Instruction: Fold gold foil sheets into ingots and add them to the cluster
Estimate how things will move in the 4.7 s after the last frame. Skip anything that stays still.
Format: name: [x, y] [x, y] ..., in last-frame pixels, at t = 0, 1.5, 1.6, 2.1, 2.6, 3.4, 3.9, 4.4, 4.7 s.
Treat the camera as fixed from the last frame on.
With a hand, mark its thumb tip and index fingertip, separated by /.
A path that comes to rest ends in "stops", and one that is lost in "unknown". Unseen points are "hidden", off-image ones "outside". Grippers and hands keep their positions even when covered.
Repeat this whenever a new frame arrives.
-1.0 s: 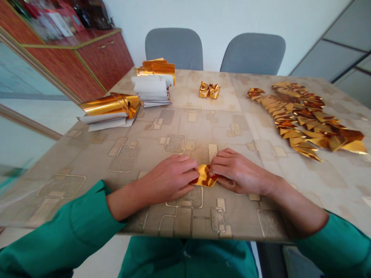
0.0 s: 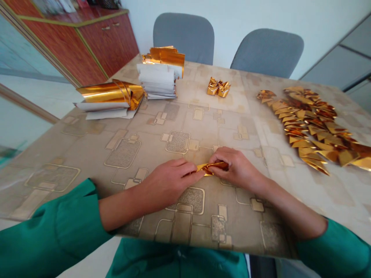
left hand: [192, 181]/[204, 173] [189, 182]/[203, 174] [189, 182]/[203, 173] [186, 183]/[204, 176] [184, 185]/[202, 178] [183, 188]/[200, 180] [190, 191]/[202, 176] stops
right hand: [210, 167]/[212, 168] [210, 162]/[212, 164] [209, 163]/[212, 164] [208, 168]/[211, 163] [205, 173]/[211, 164] [217, 165]/[211, 163] [211, 165]/[211, 161] [224, 167]/[215, 166] [220, 165]/[216, 165]

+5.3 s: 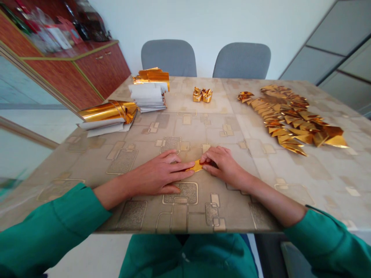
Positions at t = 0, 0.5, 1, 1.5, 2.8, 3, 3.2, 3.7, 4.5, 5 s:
folded gold foil sheet: [197, 166] [195, 167] [196, 166] [197, 153] [192, 153] [193, 156] [192, 156] [190, 155] [190, 157] [194, 160]
left hand: [180, 190]/[196, 174] [176, 189]/[190, 176] [194, 168]/[189, 164] [192, 156]/[192, 158] [193, 155]/[194, 156] [194, 157]/[193, 158] [193, 156]/[193, 158] [191, 154]/[192, 157] [196, 164]/[195, 163] [200, 171]/[199, 170]
right hand: [205, 165]/[203, 165] [204, 162]/[202, 164] [203, 163]/[202, 162] [207, 153]/[208, 148] [205, 155]/[204, 157] [208, 150]/[210, 162] [210, 149]/[208, 163] [206, 163]/[198, 153] [203, 170]/[199, 171] [199, 167]/[206, 170]

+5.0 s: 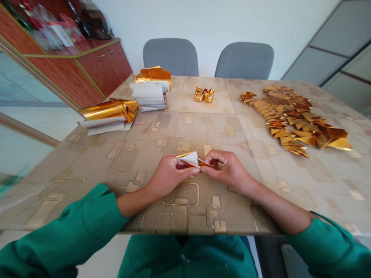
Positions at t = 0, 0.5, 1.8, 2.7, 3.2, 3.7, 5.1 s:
left hand: [201, 172]/[200, 170] [199, 170]/[201, 173] [201, 167]/[199, 161] [200, 166]/[198, 161] [199, 164]/[198, 162] [197, 160]/[196, 158] [198, 164]/[197, 162]
right hand: [201, 167]/[207, 171] [202, 168]/[207, 173] [199, 169]/[205, 167] [202, 165]/[206, 166] [204, 161]/[208, 158] [199, 164]/[206, 169] [199, 165]/[202, 173]

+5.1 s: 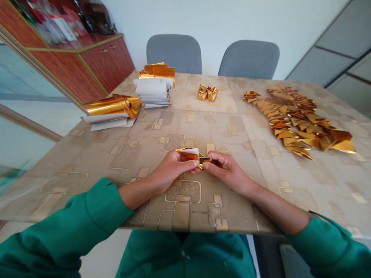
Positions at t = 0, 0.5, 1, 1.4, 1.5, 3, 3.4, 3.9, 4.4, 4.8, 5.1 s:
folded gold foil sheet: [195, 157] [197, 157] [197, 157] [207, 156] [207, 157] [202, 156] [199, 153] [199, 159] [198, 157] [198, 156] [202, 155]
left hand: [201, 162]/[200, 161] [202, 163]/[201, 159] [204, 166]/[199, 159] [201, 163]/[202, 160] [201, 165]/[204, 164] [203, 161]/[196, 160] [194, 153]/[189, 153] [198, 160]/[193, 158] [199, 160]/[193, 159] [202, 162]/[196, 160] [204, 162]/[201, 161]
right hand: [202, 164]/[204, 171] [201, 168]/[203, 171] [203, 163]/[207, 173] [208, 155]/[213, 161] [208, 156]/[213, 163] [205, 159]/[212, 163] [213, 153]/[208, 144] [208, 172]/[200, 167] [205, 168]/[202, 165] [203, 163]/[204, 164] [204, 160]/[208, 161]

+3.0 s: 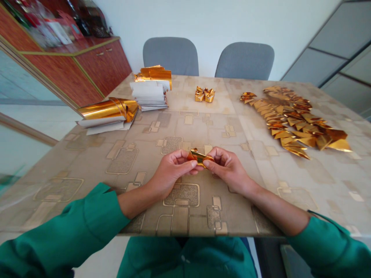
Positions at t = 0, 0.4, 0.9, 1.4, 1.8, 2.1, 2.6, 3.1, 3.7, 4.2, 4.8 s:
left hand: [200, 163]/[194, 163] [192, 156]/[187, 155] [196, 162]/[191, 160] [197, 163]/[191, 162] [200, 165]/[194, 163] [202, 164]/[198, 164] [203, 167]/[200, 166] [201, 162]/[197, 164] [199, 160]/[193, 162] [199, 161]/[195, 163] [201, 164]/[195, 160]
right hand: [203, 161]/[210, 165] [211, 155]/[205, 146] [206, 174]/[198, 170] [203, 171]/[200, 168] [201, 165]/[202, 166] [202, 163]/[206, 164] [202, 164]/[206, 166] [199, 167]/[204, 164] [204, 163]/[207, 160] [205, 161]/[206, 162] [204, 164]/[206, 162]

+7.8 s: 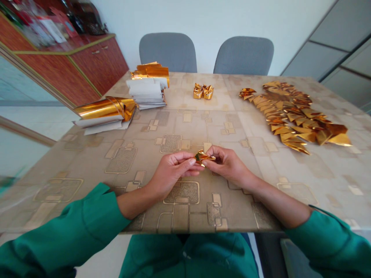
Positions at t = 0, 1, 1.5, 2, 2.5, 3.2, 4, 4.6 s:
right hand: [202, 161]/[206, 164] [202, 168]/[208, 158] [202, 169]/[205, 160] [205, 168]/[203, 161] [204, 168]/[205, 163] [203, 164]/[207, 165] [202, 168]/[206, 159] [202, 165]/[208, 164]

